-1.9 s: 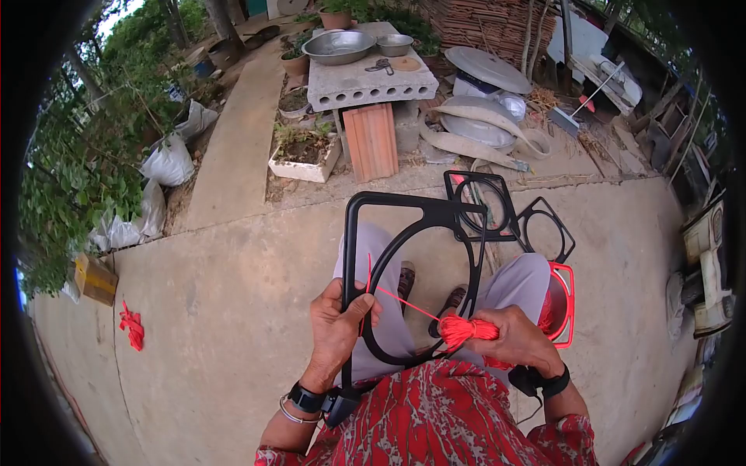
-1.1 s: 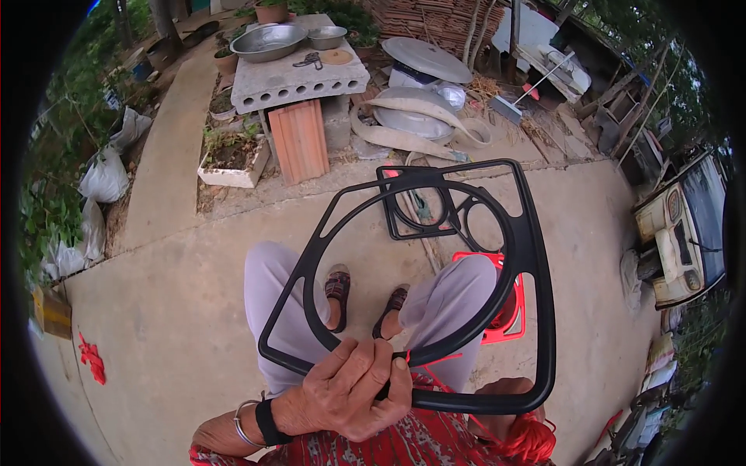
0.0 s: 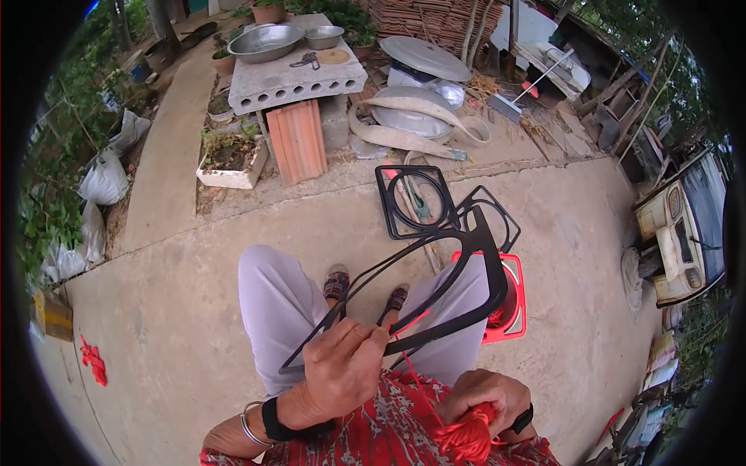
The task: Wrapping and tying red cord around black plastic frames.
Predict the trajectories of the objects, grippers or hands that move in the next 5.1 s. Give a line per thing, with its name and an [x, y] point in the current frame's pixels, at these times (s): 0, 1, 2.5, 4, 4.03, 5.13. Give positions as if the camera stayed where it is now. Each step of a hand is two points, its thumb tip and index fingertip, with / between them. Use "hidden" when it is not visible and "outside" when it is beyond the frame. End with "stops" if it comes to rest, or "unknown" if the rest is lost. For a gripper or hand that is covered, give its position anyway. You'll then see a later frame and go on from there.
black plastic frame: [410, 297] [393, 307] [350, 309] [350, 311] [351, 311] [393, 322]
bundle of red cord: [467, 435] [345, 274] [315, 273] [473, 366] [468, 369] [404, 308]
left hand: [378, 350]/[380, 337] [345, 341]/[339, 329] [315, 313]/[313, 307] [321, 310]/[316, 315] [320, 311]/[315, 315] [351, 362]/[348, 354]
right hand: [466, 446]/[448, 425] [348, 281]/[338, 250] [304, 293]/[326, 266] [479, 361]/[448, 349] [467, 370]/[443, 349] [395, 322]/[399, 308]

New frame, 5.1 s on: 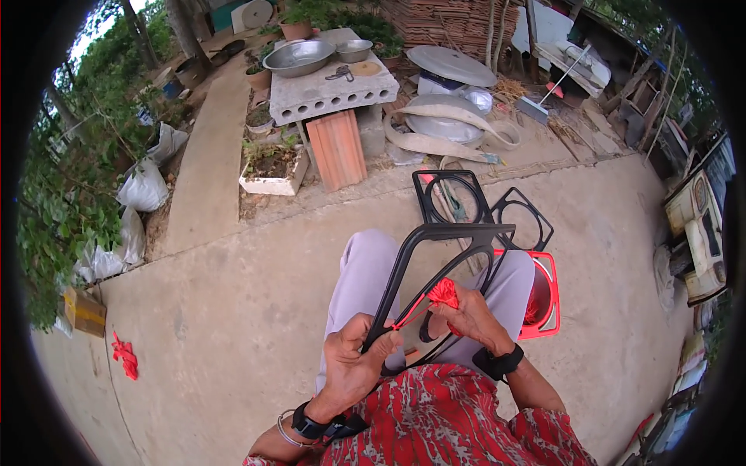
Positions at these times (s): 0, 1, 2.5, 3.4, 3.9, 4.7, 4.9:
black plastic frame: [434, 297] [440, 297] [452, 279] [456, 275] [450, 273] [457, 272] [460, 275]
bundle of red cord: [443, 294] [392, 276] [451, 308] [509, 305] [527, 388] [483, 385] [482, 391]
left hand: [394, 335]/[392, 328] [401, 335]/[401, 328] [447, 348]/[456, 324] [454, 344]/[452, 319] [445, 339]/[447, 320] [449, 338]/[448, 308] [456, 342]/[457, 315]
right hand: [435, 307]/[439, 295] [398, 287]/[392, 265] [500, 307]/[476, 279] [559, 314]/[533, 283] [525, 384]/[502, 360] [462, 411]/[458, 392] [462, 407]/[457, 392]

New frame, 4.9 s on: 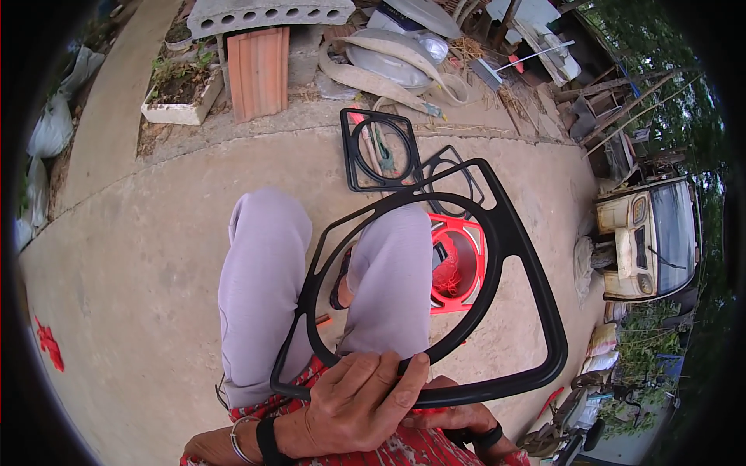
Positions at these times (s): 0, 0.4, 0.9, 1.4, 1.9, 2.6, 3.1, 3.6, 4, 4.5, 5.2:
black plastic frame: [417, 289] [419, 289] [420, 288] [359, 320] [281, 338] [279, 329] [282, 314] [295, 299] [294, 301] [292, 304] [269, 303]
bundle of red cord: [427, 409] [437, 383] [428, 380] [391, 336] [286, 306] [212, 268] [204, 247] [192, 225] [197, 234] [224, 257] [288, 391]
left hand: [408, 379]/[415, 353] [393, 382]/[405, 347] [395, 384]/[407, 349] [279, 374]/[278, 351] [188, 355]/[196, 351] [207, 352]/[206, 354] [208, 327]/[207, 329] [215, 307]/[213, 302] [215, 306]/[218, 302] [218, 299]/[224, 300] [198, 294]/[199, 293]
right hand: [405, 428]/[397, 408] [417, 398]/[414, 383] [416, 407]/[405, 385] [356, 344]/[370, 344] [246, 305]/[268, 309] [186, 264]/[197, 258] [192, 254]/[188, 239] [231, 191]/[200, 193] [271, 261]/[217, 243] [245, 240]/[223, 216] [287, 404]/[292, 389]

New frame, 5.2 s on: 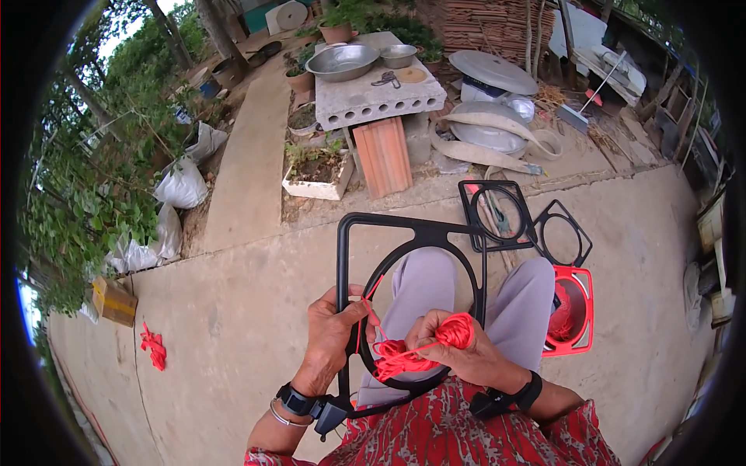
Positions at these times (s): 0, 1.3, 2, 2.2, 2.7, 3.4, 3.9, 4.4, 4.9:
black plastic frame: [414, 310] [440, 316] [427, 313] [429, 313] [428, 313] [419, 312] [423, 313] stops
bundle of red cord: [422, 347] [391, 292] [376, 270] [377, 268] [381, 277] [405, 266] [481, 347] [414, 301] [378, 273]
left hand: [366, 301]/[366, 302] [384, 325]/[391, 330] [372, 317]/[377, 317] [372, 315]/[379, 315] [373, 314]/[380, 316] [373, 308]/[377, 312] [370, 310]/[375, 311] [370, 314]/[375, 319] [382, 318]/[382, 322]
right hand: [420, 351]/[423, 350] [390, 287]/[384, 273] [406, 277]/[378, 253] [413, 273]/[367, 258] [390, 264]/[381, 258] [393, 280]/[404, 245] [459, 332]/[459, 348] [419, 292]/[410, 279] [376, 263]/[366, 263]

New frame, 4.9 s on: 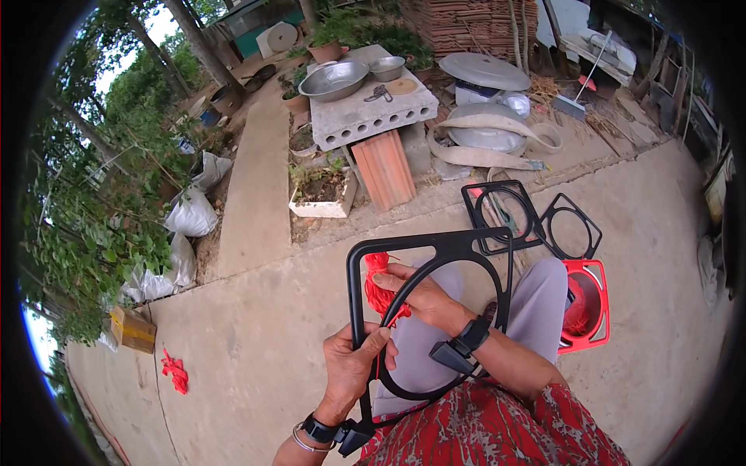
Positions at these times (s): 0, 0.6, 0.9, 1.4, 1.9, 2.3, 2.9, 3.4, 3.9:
black plastic frame: [429, 322] [431, 321] [431, 320] [418, 323] [424, 319] [424, 321] [421, 323] [414, 324] [414, 322]
bundle of red cord: [382, 287] [383, 285] [390, 292] [431, 311] [418, 378] [467, 349] [456, 323] [523, 291] [468, 329]
left hand: [387, 330]/[387, 334] [388, 328]/[387, 329] [388, 326]/[389, 323] [376, 324]/[373, 329] [384, 323]/[380, 318] [369, 322]/[377, 324] [368, 316]/[374, 323] [358, 316]/[364, 324] [358, 317]/[366, 326]
right hand: [379, 277]/[371, 278] [398, 293]/[378, 267] [410, 295]/[390, 277] [429, 300]/[421, 290] [392, 383]/[391, 376] [454, 339]/[452, 338] [459, 308]/[452, 312] [543, 269]/[534, 272] [460, 323]/[446, 306]

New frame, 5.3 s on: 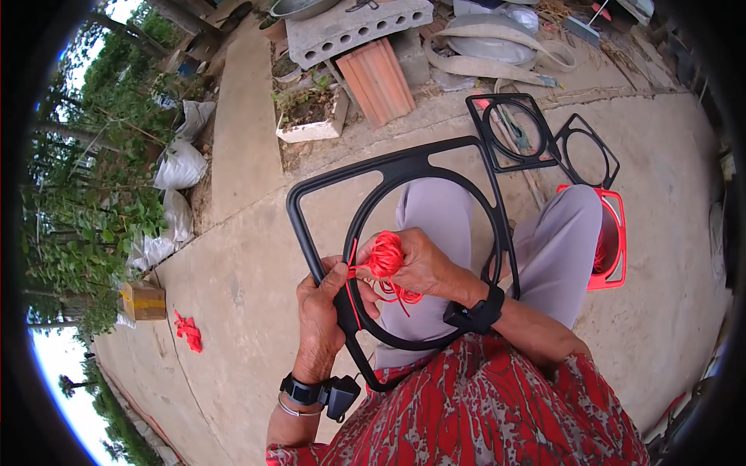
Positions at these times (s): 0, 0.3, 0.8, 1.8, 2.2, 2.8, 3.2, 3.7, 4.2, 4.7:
black plastic frame: [410, 254] [409, 255] [408, 256] [409, 257] [411, 262] [415, 265] [420, 265] [415, 265] [415, 265] [435, 262]
bundle of red cord: [388, 266] [386, 267] [407, 259] [424, 271] [483, 272] [401, 255] [397, 243] [396, 235] [444, 253] [391, 243]
left hand: [337, 262]/[351, 266] [338, 262]/[353, 270] [336, 263]/[358, 270] [346, 265]/[348, 269] [347, 262]/[351, 264] [360, 272]/[361, 275] [364, 272]/[365, 272] [364, 270]/[367, 272] [360, 269]/[366, 274] [374, 280]/[382, 286]
right hand: [368, 275]/[370, 269] [370, 278]/[373, 273] [377, 263]/[394, 267] [396, 268]/[409, 272] [475, 277]/[469, 265] [373, 246]/[379, 255] [377, 241]/[387, 249] [378, 229]/[384, 237] [451, 256]/[431, 227] [390, 238]/[387, 236]

